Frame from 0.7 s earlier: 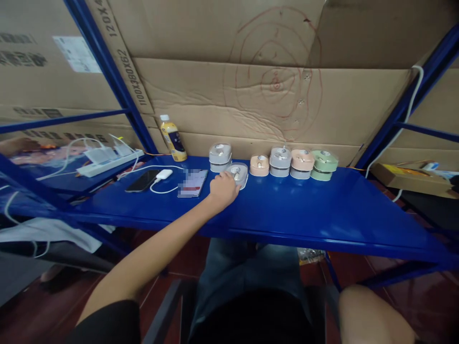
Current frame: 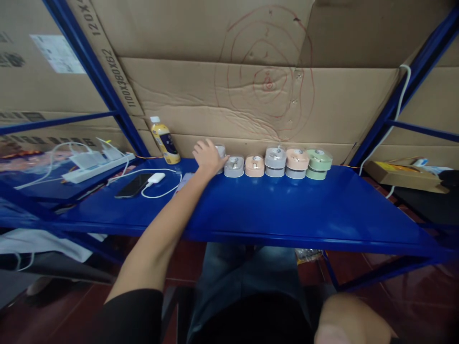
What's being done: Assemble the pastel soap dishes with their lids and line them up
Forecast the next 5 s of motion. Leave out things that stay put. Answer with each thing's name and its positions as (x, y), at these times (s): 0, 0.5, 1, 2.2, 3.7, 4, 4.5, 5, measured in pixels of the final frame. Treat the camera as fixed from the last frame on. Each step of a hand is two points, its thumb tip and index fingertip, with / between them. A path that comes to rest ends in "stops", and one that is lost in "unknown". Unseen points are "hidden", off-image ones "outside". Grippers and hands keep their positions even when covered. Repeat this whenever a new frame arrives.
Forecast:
gray soap dish with clear lid: (218, 153) (214, 153) (216, 155) (260, 196) (261, 200) (260, 196) (257, 195) (240, 155)
left hand: (226, 157)/(208, 142) (217, 156)/(202, 144) (221, 162)/(206, 148) (257, 213)/(257, 175) (254, 214)/(261, 191) (255, 214)/(254, 175) (256, 214)/(255, 178) (244, 166)/(224, 148)

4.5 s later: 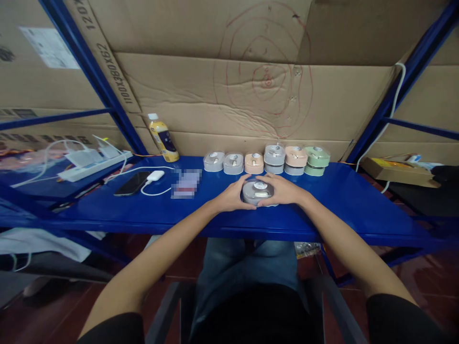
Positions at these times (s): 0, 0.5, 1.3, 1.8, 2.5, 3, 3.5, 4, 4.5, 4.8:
gray soap dish with clear lid: (257, 191) (240, 152) (255, 153) stops
gray soap dish with clear lid: (214, 161) (214, 161) (214, 161) (218, 160) (261, 178) (263, 190) (257, 177) (257, 189) (260, 194) (257, 193)
left hand: (257, 210)/(254, 175) (244, 163)/(224, 145) (249, 155)/(237, 145) (223, 167)/(216, 154) (249, 191)/(258, 171) (256, 210)/(258, 176) (249, 186)/(251, 181) (251, 198)/(253, 189) (257, 209)/(257, 183) (257, 212)/(251, 173)
right hand: (258, 208)/(252, 178) (302, 145)/(290, 149) (297, 149)/(291, 158) (294, 151)/(290, 160) (261, 198)/(261, 162) (258, 203)/(253, 174) (278, 164)/(284, 155) (281, 161)/(283, 162) (269, 177)/(270, 166) (255, 206)/(245, 182)

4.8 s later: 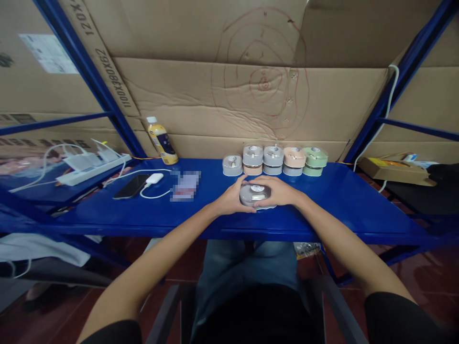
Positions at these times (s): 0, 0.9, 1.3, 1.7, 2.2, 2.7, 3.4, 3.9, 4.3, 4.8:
gray soap dish with clear lid: (232, 165) (232, 165) (232, 169) (217, 168) (210, 168) stops
gray soap dish with clear lid: (252, 155) (252, 155) (248, 154) (232, 154) stops
gray soap dish with clear lid: (256, 194) (231, 155) (228, 154) (213, 154) (211, 154) stops
peach soap dish with clear lid: (252, 170) (252, 170) (249, 169) (233, 169) (229, 169) stops
gray soap dish with clear lid: (273, 155) (273, 155) (269, 154) (253, 154) stops
gray soap dish with clear lid: (273, 170) (273, 170) (269, 169) (253, 169) stops
peach soap dish with clear lid: (295, 157) (295, 157) (290, 156) (274, 156) stops
gray soap dish with clear lid: (293, 171) (293, 171) (288, 171) (273, 171) stops
green soap dish with clear lid: (316, 157) (316, 157) (311, 156) (295, 157) (291, 158) (307, 142) (257, 187) (260, 191) (256, 187) (243, 174)
green soap dish with clear lid: (313, 171) (313, 171) (308, 171) (293, 171) (290, 166) stops
left hand: (256, 213)/(250, 174) (237, 155)/(218, 151) (226, 151)/(219, 149) (212, 152)/(203, 150) (207, 150)/(197, 146) (251, 164)/(251, 160) (256, 196)/(253, 173) (258, 208)/(257, 174) (254, 197)/(255, 188) (243, 181)/(237, 177)
right hand: (254, 207)/(244, 184) (335, 145)/(321, 150) (323, 150)/(311, 155) unknown

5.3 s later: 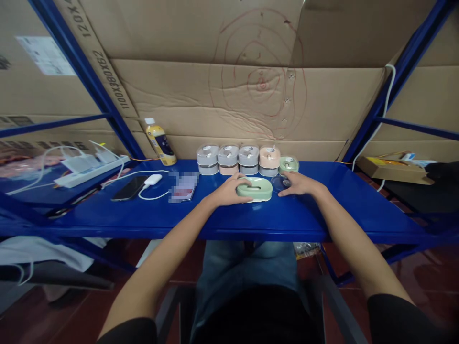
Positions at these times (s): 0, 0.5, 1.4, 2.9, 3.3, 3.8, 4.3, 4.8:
green soap dish with clear lid: (254, 188) (258, 193) (255, 194) (306, 167) stops
green soap dish with clear lid: (288, 165) (288, 165) (288, 165) (288, 165) (285, 166) (293, 188) (263, 196) (247, 170)
left hand: (253, 200)/(252, 187) (258, 210)/(253, 173) (260, 213)/(252, 172) (258, 204)/(256, 177) (257, 203)/(256, 177) (258, 206)/(254, 175) (257, 209)/(263, 189) (243, 178)/(243, 174)
right hand: (278, 196)/(278, 177) (264, 196)/(258, 174) (256, 204)/(251, 180) (314, 156)/(313, 159) (286, 171)/(288, 158) (281, 187)/(295, 176) (274, 181)/(272, 164) (277, 178)/(279, 166)

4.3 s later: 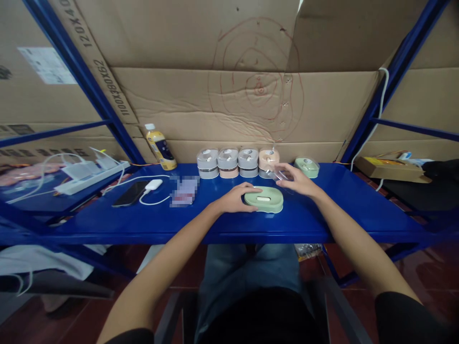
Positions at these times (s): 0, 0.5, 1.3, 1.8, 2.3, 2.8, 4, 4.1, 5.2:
peach soap dish with clear lid: (269, 159) (269, 159) (269, 159) (269, 159) (269, 159) (269, 159) (258, 193) (256, 193) (261, 194)
green soap dish with clear lid: (264, 199) (247, 173) (266, 195) (267, 196) (291, 179) (285, 166) stops
left hand: (258, 211)/(263, 191) (244, 180)/(243, 176) (261, 210)/(254, 174) (259, 206)/(254, 178) (253, 194)/(252, 184) (253, 195)/(252, 186) (258, 209)/(254, 178) (258, 209)/(254, 177) (258, 202)/(257, 195)
right hand: (274, 183)/(271, 165) (277, 179)/(278, 167) (267, 204)/(256, 181) (268, 210)/(259, 184) (289, 188)/(291, 172) (276, 176)/(278, 154) (258, 208)/(252, 178) (255, 209)/(249, 179) (274, 168)/(277, 162)

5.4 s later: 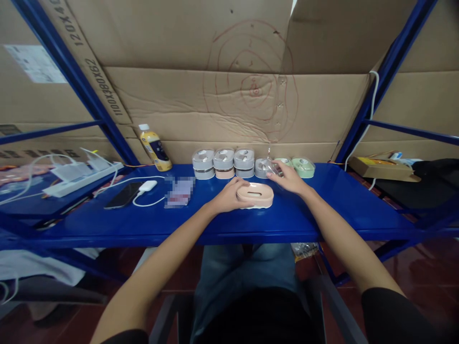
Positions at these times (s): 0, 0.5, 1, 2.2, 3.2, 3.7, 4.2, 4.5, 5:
peach soap dish with clear lid: (255, 195) (258, 194) (256, 195) (302, 158) stops
gray soap dish with clear lid: (263, 168) (263, 168) (263, 168) (263, 168) (253, 195) (251, 187) (250, 183) (256, 194) (255, 196)
left hand: (254, 206)/(252, 188) (258, 209)/(248, 173) (257, 211)/(250, 176) (246, 185)/(240, 170) (254, 209)/(249, 172) (250, 192)/(251, 191) (248, 189)/(247, 189) (255, 204)/(254, 197) (252, 210)/(252, 174)
right hand: (266, 176)/(268, 163) (252, 204)/(247, 182) unknown

